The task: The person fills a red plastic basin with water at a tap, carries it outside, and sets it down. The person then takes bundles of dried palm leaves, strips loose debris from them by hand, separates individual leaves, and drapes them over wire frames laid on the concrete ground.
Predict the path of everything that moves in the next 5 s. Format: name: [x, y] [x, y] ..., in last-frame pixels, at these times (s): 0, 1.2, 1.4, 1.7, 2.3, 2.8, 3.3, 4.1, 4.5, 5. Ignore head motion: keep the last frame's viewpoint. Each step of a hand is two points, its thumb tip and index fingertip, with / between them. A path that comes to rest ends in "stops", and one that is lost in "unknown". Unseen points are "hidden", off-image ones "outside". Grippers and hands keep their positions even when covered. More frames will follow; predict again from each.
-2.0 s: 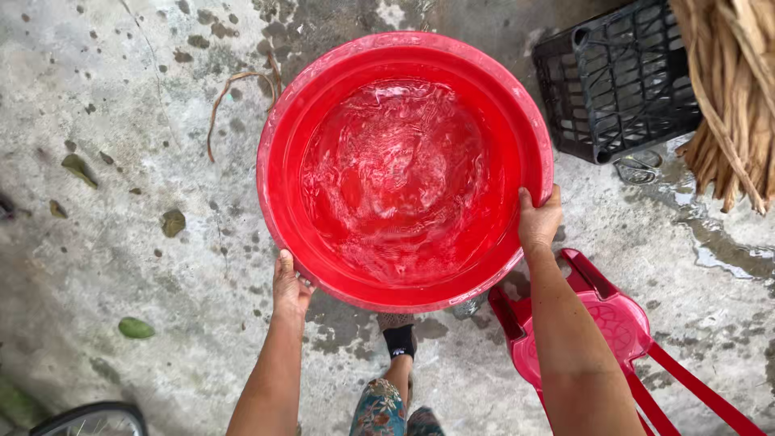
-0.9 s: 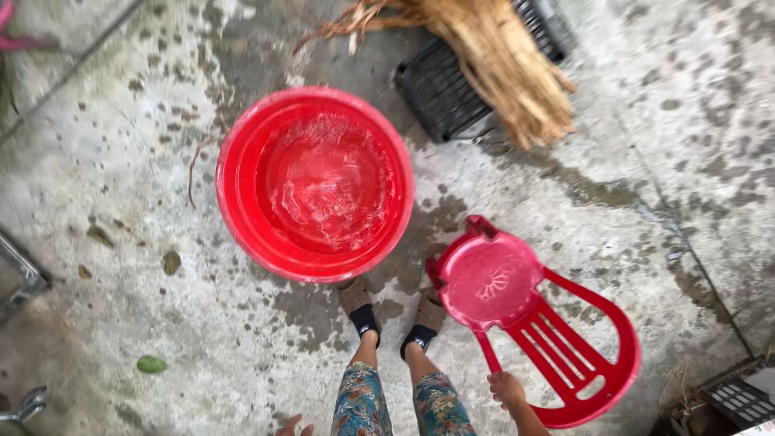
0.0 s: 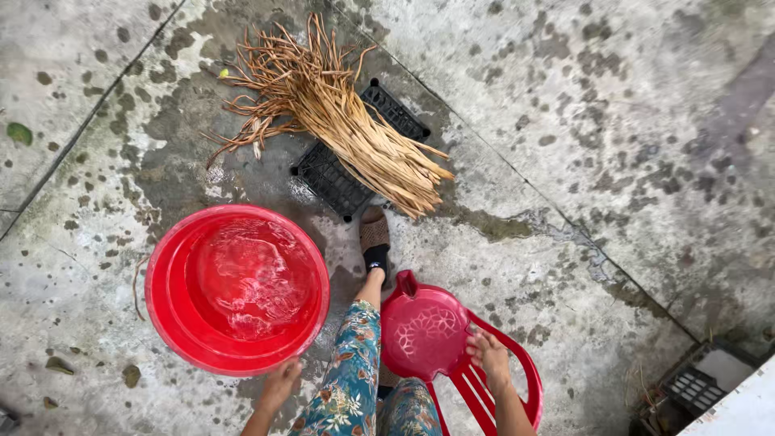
large bundle of dried palm leaves: [339, 121] [342, 134] [346, 138] [345, 137] [335, 139] [291, 120] [353, 29] outside outside outside
left hand: [313, 347]/[308, 340] [382, 193]/[349, 210] [384, 193]/[370, 199] [385, 193]/[383, 199] [350, 204]/[360, 217] [296, 186]/[316, 195] [331, 86]/[346, 95] outside outside outside
right hand: [474, 327]/[471, 321] [392, 163]/[407, 147] [389, 175]/[400, 166] [390, 185]/[399, 179] [362, 191]/[382, 190] [319, 181]/[342, 162] [383, 84]/[404, 64] outside outside outside

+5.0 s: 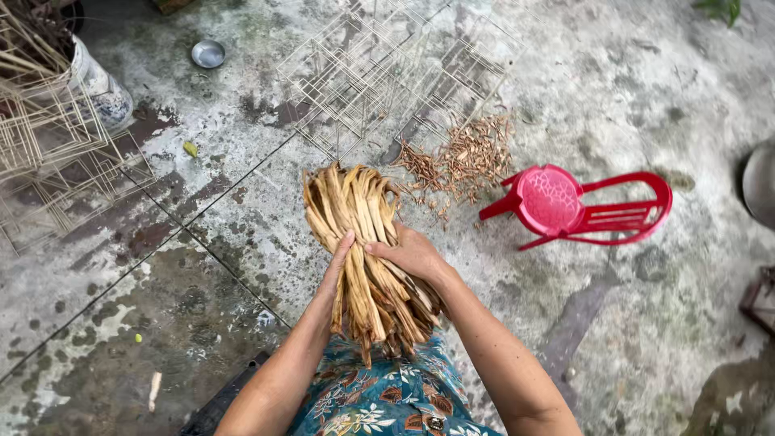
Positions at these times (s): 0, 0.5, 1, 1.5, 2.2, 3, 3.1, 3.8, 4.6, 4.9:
large bundle of dried palm leaves: [361, 236] [421, 170] outside outside [408, 40] [416, 49] [412, 69] [427, 103] [422, 95] [417, 95]
left hand: [347, 233]/[371, 238] [414, 164]/[427, 176] outside outside [450, 57]/[442, 76] [458, 67]/[443, 84] [448, 87]/[443, 106] [444, 110]/[427, 133] [441, 109]/[424, 125] [438, 107]/[424, 124]
right hand: [368, 247]/[385, 228] [438, 172]/[441, 166] outside outside [461, 62]/[454, 66] [466, 70]/[457, 66] [456, 88]/[451, 87] [488, 84]/[480, 85] [489, 106]/[480, 107] [486, 108]/[479, 109]

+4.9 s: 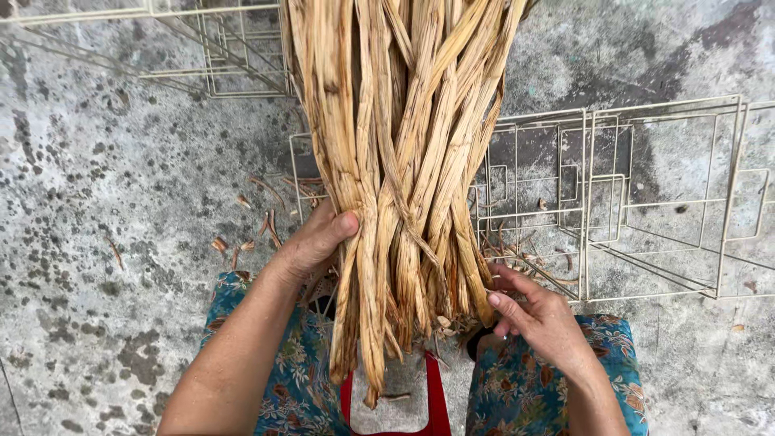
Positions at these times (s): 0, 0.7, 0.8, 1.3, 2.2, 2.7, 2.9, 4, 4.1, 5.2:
large bundle of dried palm leaves: [394, 127] [407, 32] [408, 18] [402, 5] outside [423, 20] [445, 11] [430, 27] [428, 26] outside
small bunch of dried palm leaves: hidden hidden hidden hidden hidden hidden hidden hidden [499, 30] outside
left hand: [345, 226]/[363, 191] [368, 143]/[388, 117] [368, 135]/[382, 117] [375, 123]/[398, 95] [409, 132]/[393, 61] [415, 158]/[407, 63] [428, 139]/[420, 78] [443, 134]/[369, 85] [438, 138]/[370, 89] [460, 148]/[384, 79]
right hand: [494, 296]/[495, 268] [487, 163]/[509, 126] [488, 141]/[499, 125] [438, 159]/[465, 113] [445, 172]/[475, 93] [459, 190]/[489, 92] [475, 174]/[487, 104] [491, 181]/[507, 123] [508, 169]/[504, 141] outside

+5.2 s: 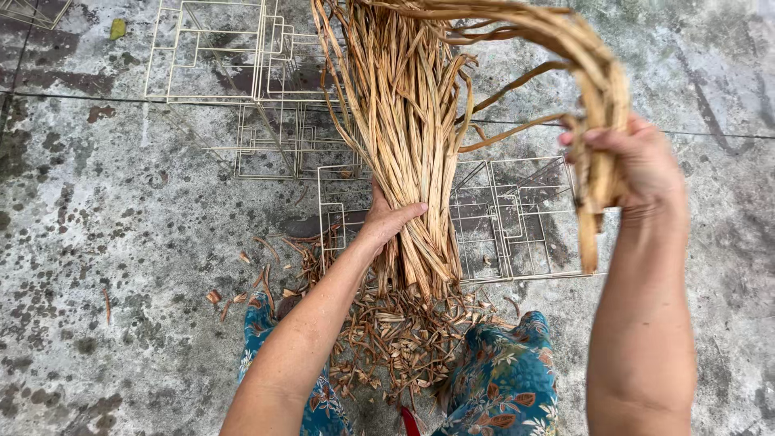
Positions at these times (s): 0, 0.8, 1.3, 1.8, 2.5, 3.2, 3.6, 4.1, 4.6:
large bundle of dried palm leaves: [402, 127] [399, 125] [402, 134] [398, 134] [399, 140] [399, 146] [399, 140] [398, 144] [400, 150]
small bunch of dried palm leaves: [587, 61] outside [644, 209] [715, 150] [609, 216] [626, 233] [637, 237] [629, 229] [635, 226]
left hand: [425, 209]/[373, 171] [419, 212]/[375, 176] [419, 214]/[377, 178] [415, 214]/[378, 180] [412, 216]/[375, 183] [410, 219]/[375, 187] [411, 219]/[372, 188] [411, 220]/[377, 191] [411, 223]/[379, 194]
right hand: [584, 135]/[584, 105] outside [653, 257]/[649, 241] [712, 176]/[730, 145] [641, 302]/[645, 298] [658, 279]/[664, 282] [669, 275]/[672, 280] [663, 221]/[666, 222] [660, 214]/[658, 214]

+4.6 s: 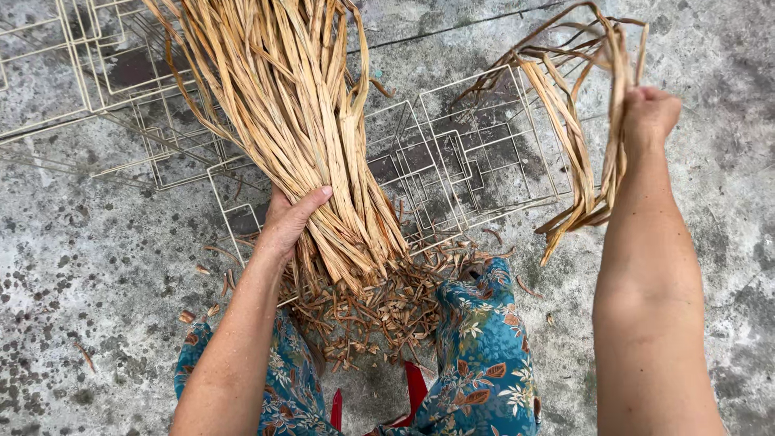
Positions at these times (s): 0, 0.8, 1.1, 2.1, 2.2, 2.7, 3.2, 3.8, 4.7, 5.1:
large bundle of dried palm leaves: [291, 109] [295, 114] [295, 117] [283, 94] [269, 95] [271, 103] [268, 98] [271, 86] [277, 103] [277, 100]
small bunch of dried palm leaves: hidden hidden hidden hidden [358, 87] [356, 91] [345, 89] outside outside outside
left hand: [328, 193]/[291, 166] [330, 189]/[291, 161] [337, 179]/[302, 149] [340, 173]/[296, 146] [343, 174]/[292, 145] [341, 174]/[292, 148] [350, 173]/[263, 147] [348, 173]/[272, 142] [339, 180]/[282, 150] [340, 178]/[277, 151]
right hand: [624, 89]/[623, 89] [640, 203]/[644, 195] [523, 166]/[521, 153] [361, 175]/[369, 157] [378, 166]/[379, 152] [369, 166]/[371, 157] [365, 167]/[364, 163] outside outside outside

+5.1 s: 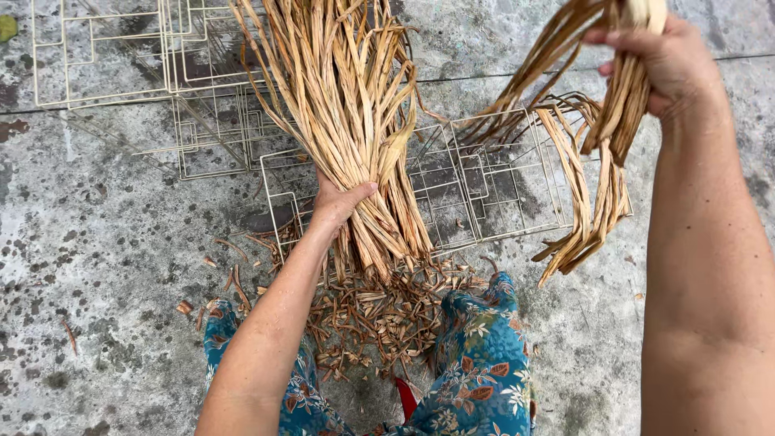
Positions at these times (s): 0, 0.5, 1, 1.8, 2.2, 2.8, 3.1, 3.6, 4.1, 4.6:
large bundle of dried palm leaves: [345, 109] [342, 112] [340, 110] [338, 115] [338, 115] [338, 122] [340, 129] [346, 156] [345, 152] [321, 139]
small bunch of dried palm leaves: [624, 30] [551, 165] [528, 167] [533, 176] stops
left hand: [375, 187]/[319, 157] [370, 187]/[325, 156] [359, 179]/[296, 155] [310, 242]/[284, 220] [322, 235]/[305, 216] [360, 193]/[328, 175] [364, 199]/[335, 181] [344, 201]/[330, 202] [340, 203]/[336, 196] [322, 193]/[327, 182]
right hand: [618, 35]/[615, 15] [554, 228]/[561, 224] [549, 251]/[561, 247] [519, 236]/[512, 224] [442, 222]/[435, 211] [345, 245]/[368, 202] [401, 212]/[404, 195] [379, 199]/[408, 194] [365, 200]/[388, 194] [352, 193]/[369, 172]

